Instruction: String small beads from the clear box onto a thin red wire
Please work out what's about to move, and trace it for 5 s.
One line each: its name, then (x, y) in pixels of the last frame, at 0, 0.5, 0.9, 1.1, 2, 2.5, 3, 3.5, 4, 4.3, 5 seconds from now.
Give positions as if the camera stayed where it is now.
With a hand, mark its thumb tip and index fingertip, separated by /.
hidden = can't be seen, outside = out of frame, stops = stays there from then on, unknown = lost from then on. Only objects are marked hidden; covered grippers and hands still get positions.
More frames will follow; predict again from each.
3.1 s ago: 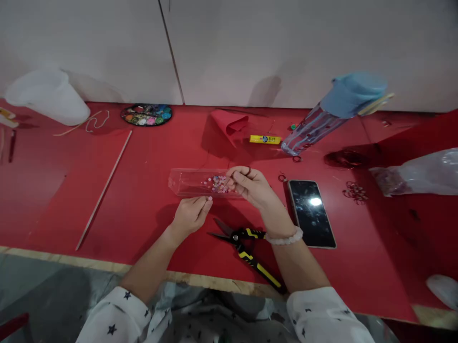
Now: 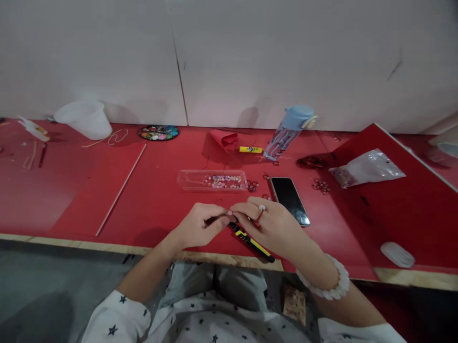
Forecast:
thin red wire with pink bead: (229, 213) (231, 249) (231, 258) (228, 261) (223, 257) (222, 272) (220, 284) (224, 286) (220, 279) (217, 279) (210, 250)
left hand: (230, 217)/(225, 228) (228, 251)/(206, 265) (233, 264)/(213, 279) (235, 265)/(212, 281) (227, 265)/(214, 275) (223, 284)/(230, 289) (223, 289)/(247, 275) (230, 294)/(248, 283) (229, 287)/(215, 288) (232, 291)/(226, 277) (219, 258)/(237, 226)
right hand: (234, 213)/(233, 216) (240, 249)/(243, 243) (240, 258)/(237, 258) (241, 255)/(239, 268) (230, 255)/(237, 259) (218, 270)/(229, 269) (208, 272)/(212, 264) (219, 268)/(214, 263) (220, 269)/(215, 280) (212, 272)/(209, 277) (225, 248)/(213, 257)

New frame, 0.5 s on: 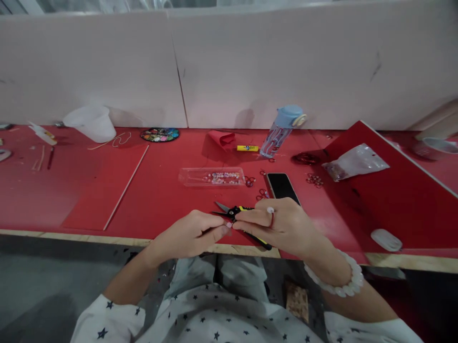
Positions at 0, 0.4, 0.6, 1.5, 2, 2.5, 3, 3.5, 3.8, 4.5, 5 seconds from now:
thin red wire with pink bead: (229, 225) (229, 230) (226, 232) (222, 231) (222, 241) (220, 246) (223, 246) (220, 244) (217, 244) (211, 225) (224, 234)
left hand: (227, 227)/(208, 240) (231, 235)/(215, 249) (232, 235)/(214, 251) (226, 237)/(215, 249) (223, 250)/(230, 260) (223, 251)/(243, 244) (228, 251)/(244, 249) (227, 246)/(216, 256) (230, 250)/(226, 249) (219, 229)/(234, 205) (225, 235)/(226, 232)
right hand: (236, 221)/(240, 222) (236, 225)/(235, 231) (237, 224)/(236, 239) (228, 224)/(235, 233) (218, 235)/(228, 236) (210, 232)/(213, 231) (219, 229)/(215, 229) (220, 234)/(216, 242) (214, 236)/(211, 240) (224, 224)/(214, 233) (233, 235)/(243, 253)

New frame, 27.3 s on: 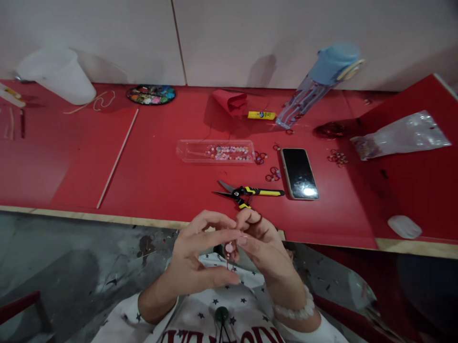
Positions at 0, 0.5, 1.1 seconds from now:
thin red wire with pink bead: (230, 249) (229, 233) (235, 231)
left hand: (236, 280)/(243, 232) (229, 237)/(231, 218) (229, 233)/(236, 219)
right hand: (238, 237)/(235, 232) (238, 242)/(233, 241) (243, 230)/(237, 238)

